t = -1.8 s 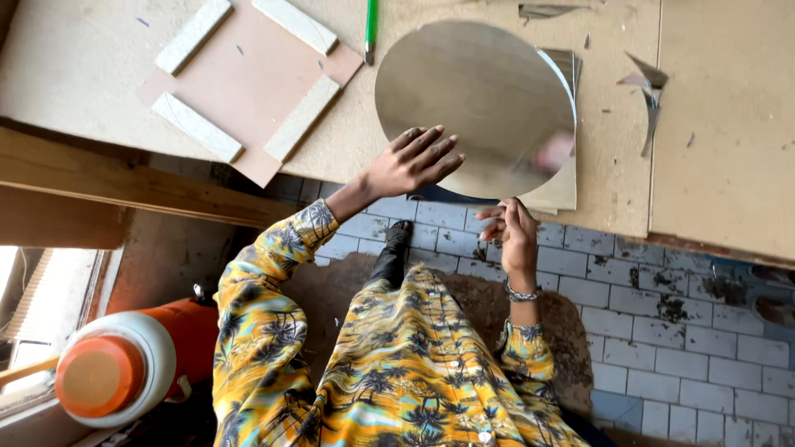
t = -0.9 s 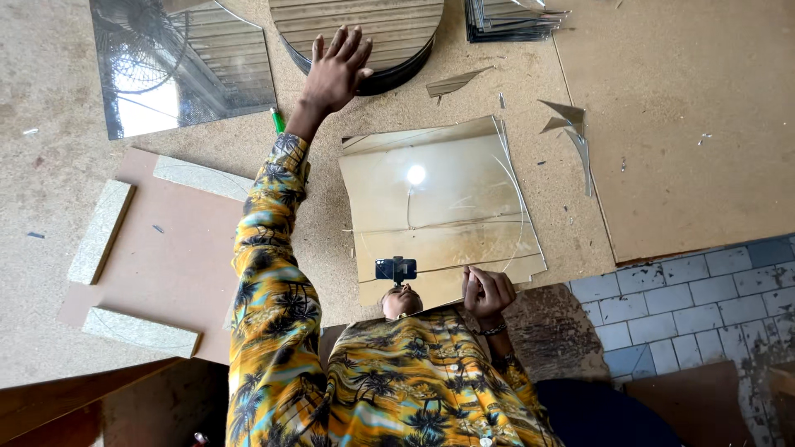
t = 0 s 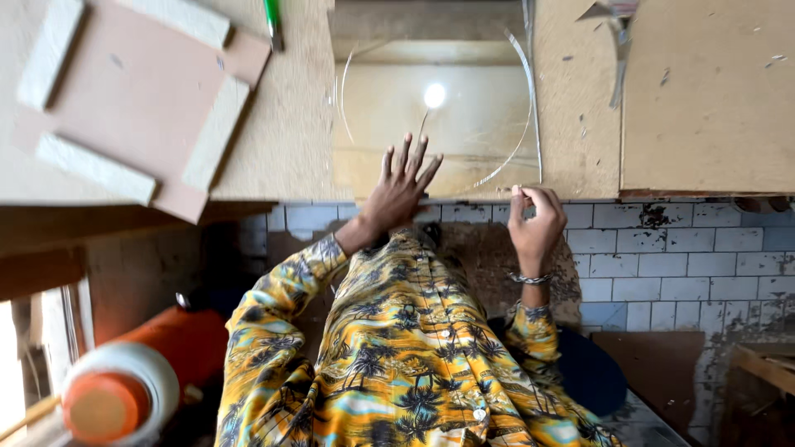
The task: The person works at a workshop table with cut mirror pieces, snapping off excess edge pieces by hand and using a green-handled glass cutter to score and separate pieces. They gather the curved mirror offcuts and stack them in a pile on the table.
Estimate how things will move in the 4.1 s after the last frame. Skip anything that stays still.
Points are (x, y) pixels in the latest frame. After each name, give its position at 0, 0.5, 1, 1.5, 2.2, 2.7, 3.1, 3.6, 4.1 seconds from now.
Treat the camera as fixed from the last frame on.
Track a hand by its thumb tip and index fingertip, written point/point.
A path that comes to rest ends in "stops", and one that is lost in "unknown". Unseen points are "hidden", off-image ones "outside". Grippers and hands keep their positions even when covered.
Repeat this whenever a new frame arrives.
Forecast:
circle-scored mirror sheet: (435, 106) (439, 151) (437, 150) (434, 142) (438, 118) (420, 114) (438, 107) stops
curved mirror corner offcut: hidden hidden hidden hidden hidden (535, 154) (541, 143) (467, 161) (421, 77)
curved mirror corner offcut: hidden hidden hidden hidden hidden (332, 170) (363, 181) (338, 103) (402, 79)
left hand: (425, 201)/(437, 152) (425, 252)/(440, 225) (378, 212)/(400, 210) (376, 210)/(396, 208) (381, 186)/(403, 189) (356, 178)/(378, 176) (396, 189)/(412, 195) (342, 134)/(342, 143) (384, 78)/(391, 114)
right hand: (515, 190)/(519, 192) (490, 219)/(476, 221) (476, 211)/(461, 220) (471, 208)/(465, 215) (478, 186)/(473, 190) (496, 178)/(482, 180) (504, 168)/(491, 172) (508, 147)/(508, 141) (461, 93)/(464, 81)

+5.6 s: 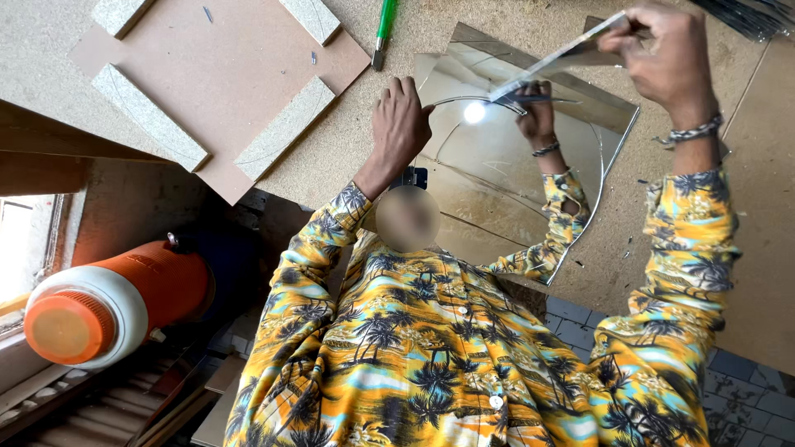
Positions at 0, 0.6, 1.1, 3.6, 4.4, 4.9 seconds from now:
circle-scored mirror sheet: (509, 186) (509, 186) (509, 186) (509, 186) (509, 186) (498, 168)
curved mirror corner offcut: (565, 52) (446, 36) (438, 32) hidden hidden hidden
curved mirror corner offcut: (435, 84) (415, 39) (418, 35) hidden hidden hidden
left hand: (432, 110)/(408, 90) (422, 65)/(400, 36) (423, 5)/(429, 6) (517, 174)/(529, 164) (525, 167)/(534, 161) (461, 188)/(436, 127)
right hand: (613, 33)/(613, 36) (447, 63)/outside (435, 56)/outside unknown

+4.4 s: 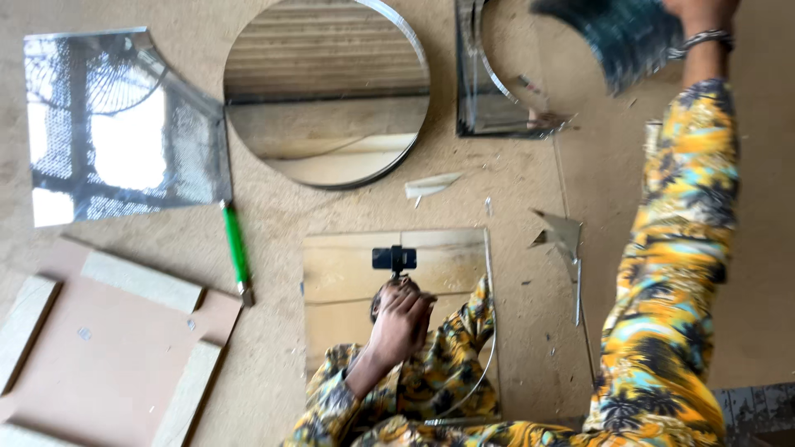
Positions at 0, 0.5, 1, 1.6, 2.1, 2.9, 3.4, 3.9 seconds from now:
circle-scored mirror sheet: (397, 329) (403, 324) (389, 324) (401, 327) (309, 143) (316, 90) (311, 94) (314, 97)
left hand: (427, 310)/(431, 302) (389, 343)/(339, 303) (318, 300)/(294, 290) (322, 306)/(330, 292) (223, 163)/(232, 158) (193, 40)/(204, 23) (169, 59)/(204, 23) (161, 65)/(203, 24)

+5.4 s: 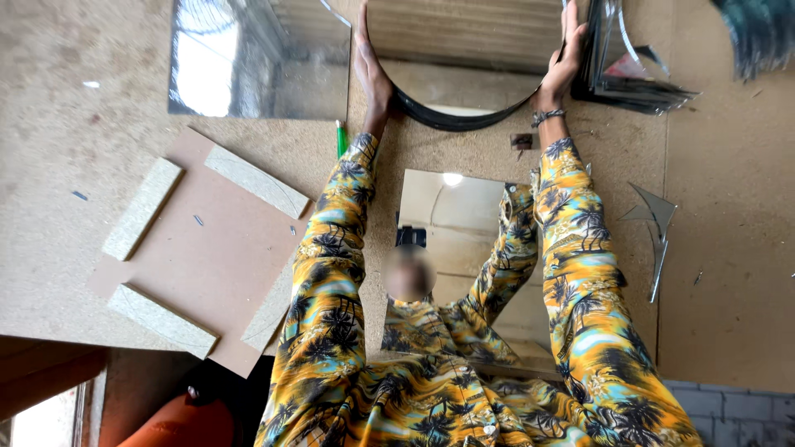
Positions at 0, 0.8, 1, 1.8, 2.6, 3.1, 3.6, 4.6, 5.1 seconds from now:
circle-scored mirror sheet: (475, 267) (483, 274) (475, 282) (460, 303) (464, 285) (469, 278) (481, 275) (495, 284) (495, 284)
curved mirror corner offcut: hidden hidden hidden hidden hidden (546, 370) (562, 360) (601, 283) (576, 236)
curved mirror corner offcut: hidden hidden hidden hidden hidden (384, 351) (410, 364) (407, 236) (409, 216)
left hand: (352, 1)/outside (465, 374)/(472, 305) (440, 379)/(465, 337) (392, 410)/(414, 392) (376, 352)/(398, 337) (384, 334)/(404, 322) (417, 349)/(434, 350) (414, 215)/(398, 227) (422, 236)/(391, 220)
right hand: outside (654, 352)/(644, 328) (641, 421)/(627, 411) (514, 385)/(505, 384) (504, 372)/(498, 366) (516, 368)/(508, 365) (541, 366)/(528, 354) (596, 304)/(609, 320) (555, 248)/(582, 219)

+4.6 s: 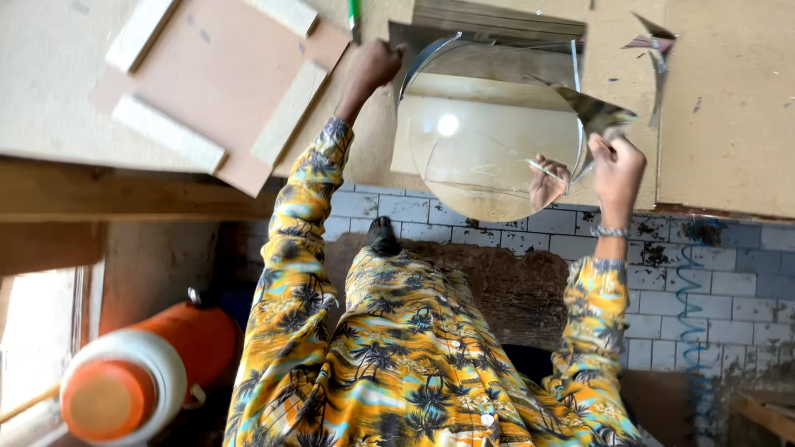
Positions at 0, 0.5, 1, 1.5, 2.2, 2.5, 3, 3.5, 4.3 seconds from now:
circle-scored mirror sheet: (494, 130) (494, 130) (494, 130) (494, 130) (493, 124) (493, 127) (489, 134) (494, 132) (507, 118)
curved mirror corner offcut: (596, 112) (572, 81) (572, 61) (591, 24) (591, 21) (591, 30) (605, 72) (612, 97) (459, 53)
left hand: (415, 34)/(398, 58) (421, 90)/(390, 71) (404, 98)/(374, 81) (424, 81)/(390, 52) (510, 115)/(484, 72) (509, 124)/(484, 79) (508, 149)/(495, 96) (511, 154)/(503, 101) (364, 99)/(348, 90)
right hand: (592, 133)/(604, 152) (551, 97)/(578, 65) (570, 79)/(578, 68) (547, 69)/(551, 39) (536, 77)/(532, 39) (540, 84)/(535, 47) (543, 112)/(548, 73) (587, 85)/(608, 66) (488, 20)/(461, 27)

